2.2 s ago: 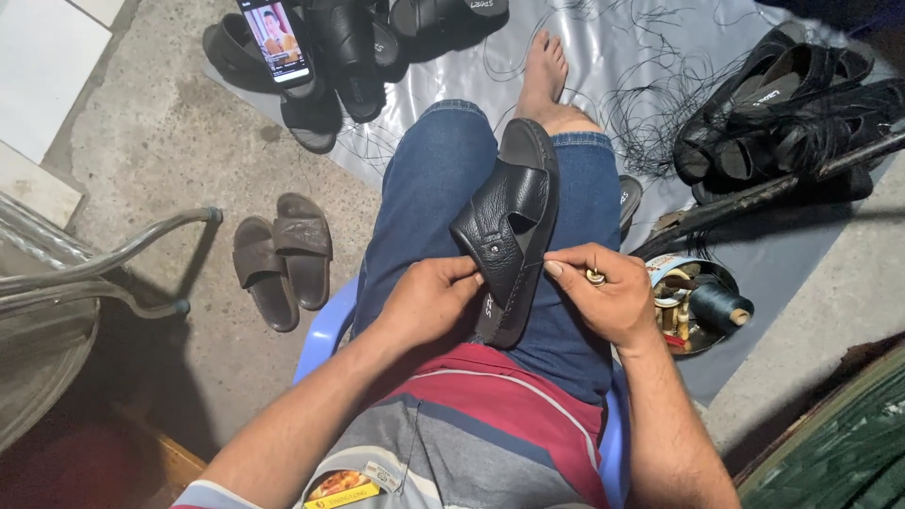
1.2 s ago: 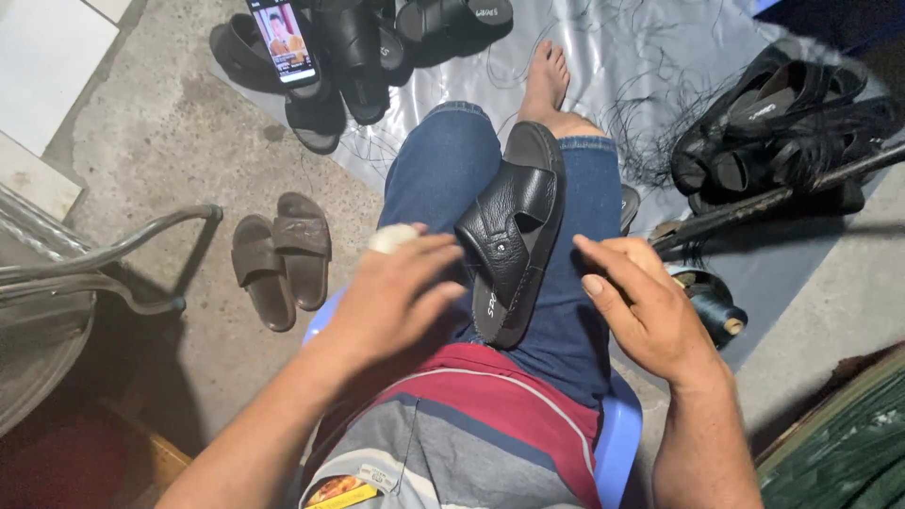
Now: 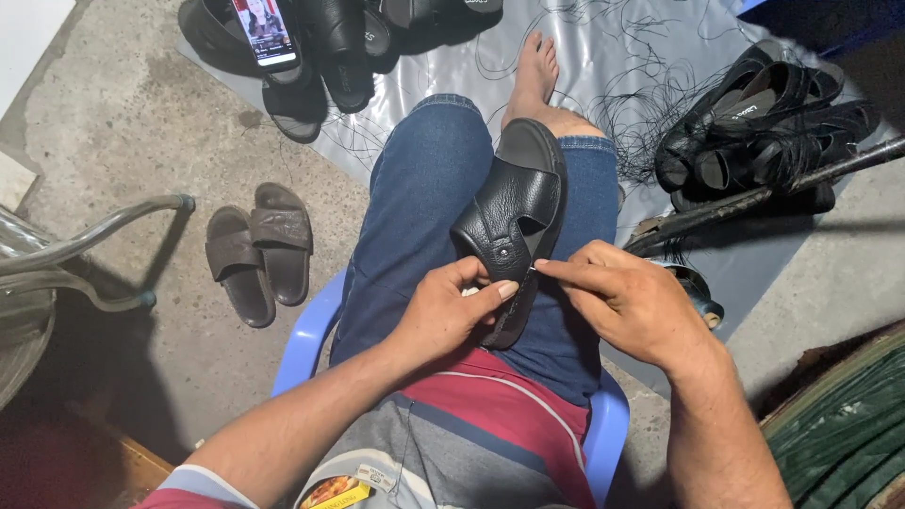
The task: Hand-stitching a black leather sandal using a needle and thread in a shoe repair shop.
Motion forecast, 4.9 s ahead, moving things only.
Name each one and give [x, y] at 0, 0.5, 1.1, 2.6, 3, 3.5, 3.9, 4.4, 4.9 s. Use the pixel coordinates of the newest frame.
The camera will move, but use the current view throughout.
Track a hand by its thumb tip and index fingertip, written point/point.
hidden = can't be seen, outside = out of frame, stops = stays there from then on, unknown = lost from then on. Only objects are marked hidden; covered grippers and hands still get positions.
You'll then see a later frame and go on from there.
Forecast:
brass-handled stitching awl: [537, 270] hidden hidden hidden hidden [615, 283] [583, 284] stops
black stitching thread: hidden hidden hidden hidden [577, 266] [556, 268] [536, 288] hidden hidden
left hand: [511, 288]/[506, 289] [515, 292]/[509, 292] [518, 295]/[501, 300] [477, 287]/[463, 284] [536, 303]/[527, 240] [537, 275]/[542, 273] [515, 316]/[515, 307] [483, 327]/[489, 319] [459, 307]/[465, 298]
right hand: [569, 285]/[541, 269] [559, 288]/[536, 272] [536, 278]/[543, 276] [574, 294]/[538, 265] [643, 287]/[605, 247] [574, 278]/[565, 269] [549, 291]/[551, 270] [704, 290]/[724, 273] [547, 277]/[545, 268]

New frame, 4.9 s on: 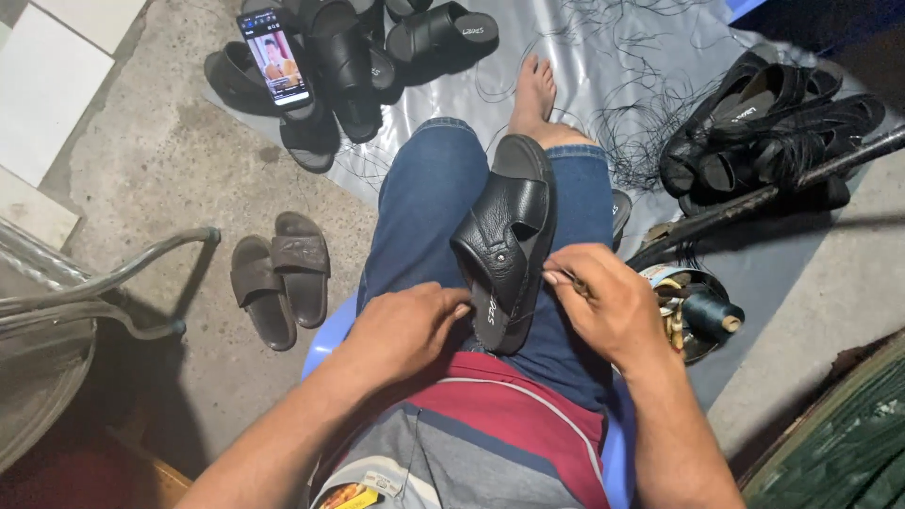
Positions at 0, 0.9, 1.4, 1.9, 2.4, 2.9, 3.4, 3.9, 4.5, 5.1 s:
black leather sandal: [509, 240] [507, 240] [510, 243] [510, 247] [510, 247] [508, 225] [506, 225] [503, 221] [502, 219] [495, 224]
brass-handled stitching awl: [580, 287] [579, 279] [578, 282] [588, 356] [565, 309] [543, 262] [534, 263] [533, 263] hidden hidden
left hand: [462, 308]/[469, 301] [487, 308]/[483, 293] [473, 309]/[481, 287] [311, 303]/[286, 284] [495, 298]/[477, 269] [513, 264]/[512, 269] [509, 263]/[507, 273] [509, 261]/[509, 270] [506, 289]/[510, 292] [497, 319]/[495, 323]
right hand: [545, 277]/[543, 267] [542, 266]/[537, 257] [540, 265]/[536, 257] [555, 360]/[548, 346] [625, 320]/[601, 291] [567, 285]/[547, 263] [571, 283]/[537, 260] [569, 281]/[534, 258] [554, 292]/[537, 264] [557, 296]/[533, 281]

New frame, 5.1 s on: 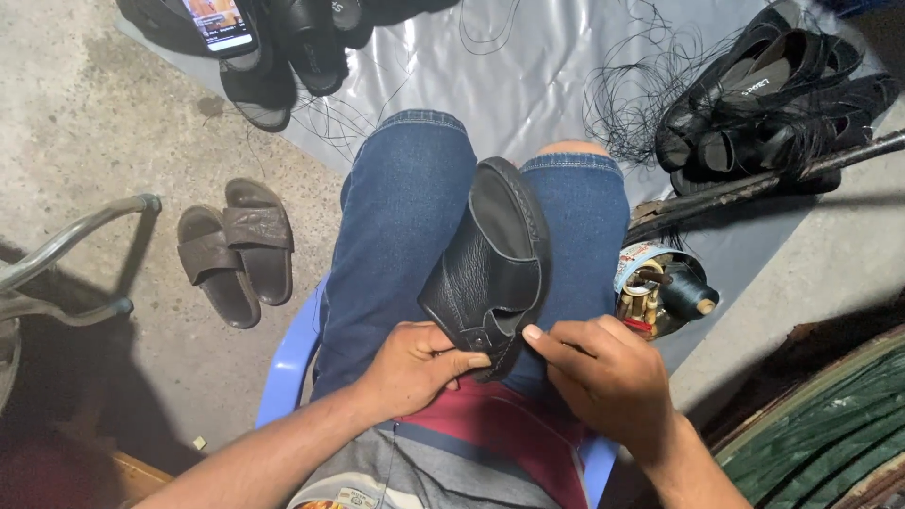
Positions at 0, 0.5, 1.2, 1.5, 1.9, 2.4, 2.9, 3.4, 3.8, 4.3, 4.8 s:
black leather sandal: [489, 271] [481, 261] [490, 259] [532, 245] [581, 277] [597, 273] [510, 279] [497, 263] [494, 269] stops
left hand: [485, 361]/[482, 365] [481, 357]/[477, 363] [490, 349]/[441, 364] [506, 404]/[509, 337] [560, 428]/[583, 409] [580, 413]/[616, 407] [494, 410]/[479, 323] [502, 343]/[498, 342] [480, 356]/[485, 335] [429, 392]/[435, 390] [462, 307]/[440, 295]
right hand: [555, 348]/[529, 335] [546, 336]/[523, 327] [546, 326]/[534, 321] [575, 306]/[574, 294] [640, 290]/[637, 276] [645, 287]/[645, 272] [559, 340]/[546, 333] [553, 323]/[545, 313] [532, 326]/[536, 304] [535, 322]/[533, 304] [527, 312]/[530, 302]

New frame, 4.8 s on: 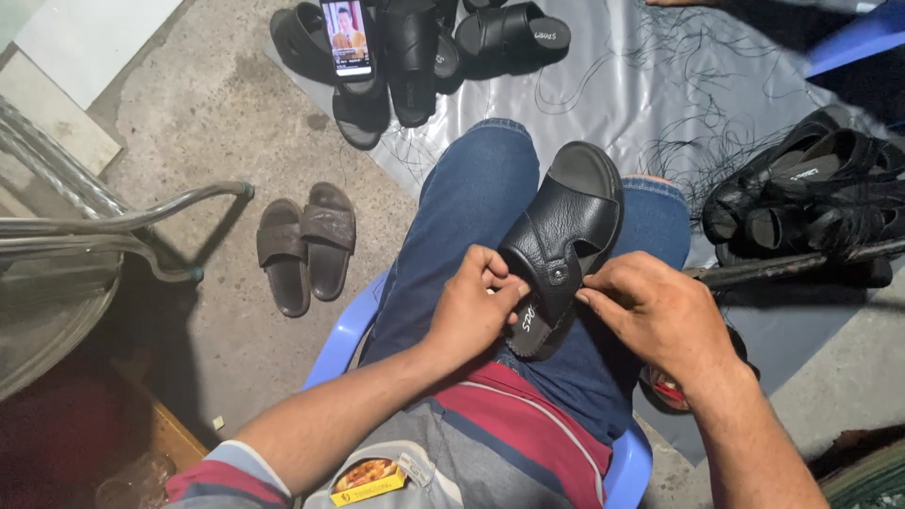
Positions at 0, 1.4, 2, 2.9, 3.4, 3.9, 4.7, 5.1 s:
black leather sandal: [561, 243] [579, 232] [579, 228] [584, 240] [584, 240] [578, 235] [568, 244] [566, 251]
brass-handled stitching awl: hidden hidden hidden [652, 320] [685, 306] [681, 321] [644, 330] [638, 325]
black stitching thread: hidden [610, 302] [619, 299] [594, 295] [611, 282] [615, 315] [579, 316] [570, 329]
left hand: [523, 286]/[504, 274] [587, 312]/[597, 296] [601, 327]/[604, 280] [582, 284]/[589, 279] [558, 282]/[578, 269] [587, 312]/[600, 303] [558, 323]/[566, 314] [544, 329]/[553, 315]
right hand: [583, 292]/[587, 285] [663, 341]/[636, 297] [669, 336]/[638, 289] [613, 301]/[601, 294] [651, 283]/[643, 279] [633, 302]/[652, 271] [599, 323]/[592, 312] [898, 386]/[882, 378]

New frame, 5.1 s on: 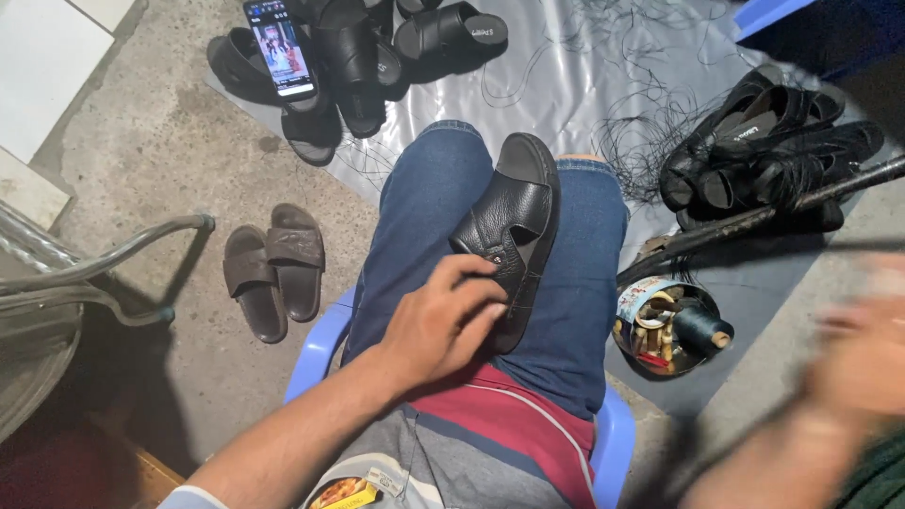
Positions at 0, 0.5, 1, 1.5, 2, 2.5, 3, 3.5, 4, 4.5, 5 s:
black leather sandal: [509, 233] [510, 239] [510, 239] [507, 240] [512, 245] [512, 245] [512, 245] [511, 245] [508, 241] [510, 244] [541, 244]
brass-handled stitching awl: [591, 296] [583, 290] [587, 291] [586, 293] [592, 292] [591, 296] [590, 292] [589, 296] [586, 297] [571, 316] [588, 343]
black stitching thread: [544, 311] [534, 276] [541, 277] [535, 278] [540, 276] [540, 281] [540, 277] [535, 279] [531, 281] hidden hidden
left hand: [496, 312]/[504, 297] [473, 323]/[476, 329] [469, 310]/[471, 275] [466, 285]/[474, 278] [294, 262]/[307, 287] [457, 310]/[459, 299] [400, 240]/[428, 248] [488, 292]/[478, 293] [476, 275]/[482, 285] [472, 292]/[477, 273] [489, 340]/[452, 248]
right hand: [849, 317]/[835, 312] [552, 281]/[552, 278] [555, 282]/[553, 279] [548, 281]/[545, 275] [553, 279]/[550, 273] [552, 282]/[548, 276] [550, 274]/[547, 271] [548, 285]/[546, 275] [541, 283]/[540, 277] [520, 312]/[549, 276] [552, 334]/[560, 288]

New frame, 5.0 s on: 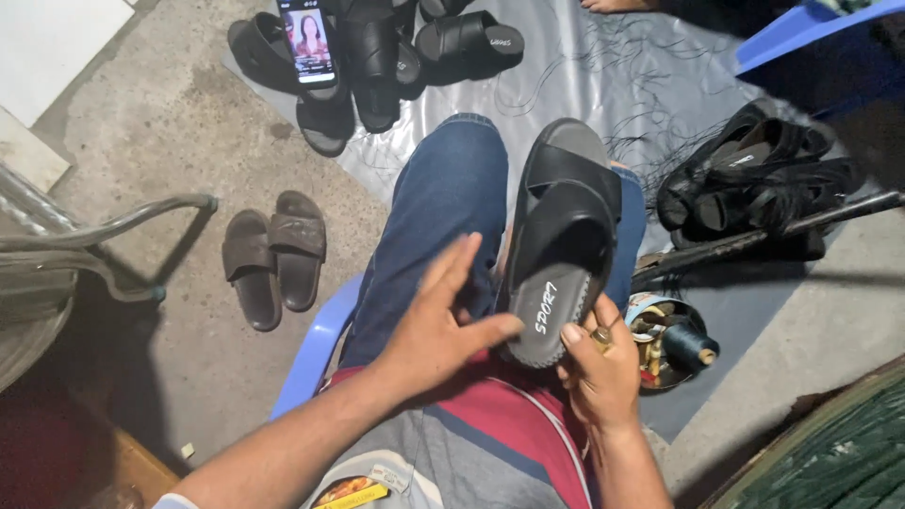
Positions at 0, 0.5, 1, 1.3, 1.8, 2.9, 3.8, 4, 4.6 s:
black leather sandal: [560, 240] [589, 248] [598, 247] [558, 260] [542, 269] [551, 260] [550, 237] [548, 290] [548, 290]
brass-handled stitching awl: [601, 336] [652, 336] [646, 351] [602, 360] [604, 345] [613, 304] [845, 422] [904, 452] hidden
left hand: [513, 323]/[479, 235] [567, 340]/[545, 237] [587, 335]/[563, 218] [503, 347]/[501, 268] [445, 305]/[459, 298] [557, 335]/[539, 319] [619, 338]/[606, 309] [657, 219]/[646, 222] [512, 344]/[490, 280]
right hand: [567, 326]/[575, 284] [625, 316]/[631, 287] [635, 315]/[636, 297] [561, 336]/[584, 311] [571, 341]/[577, 316] [576, 297]/[573, 281] unknown

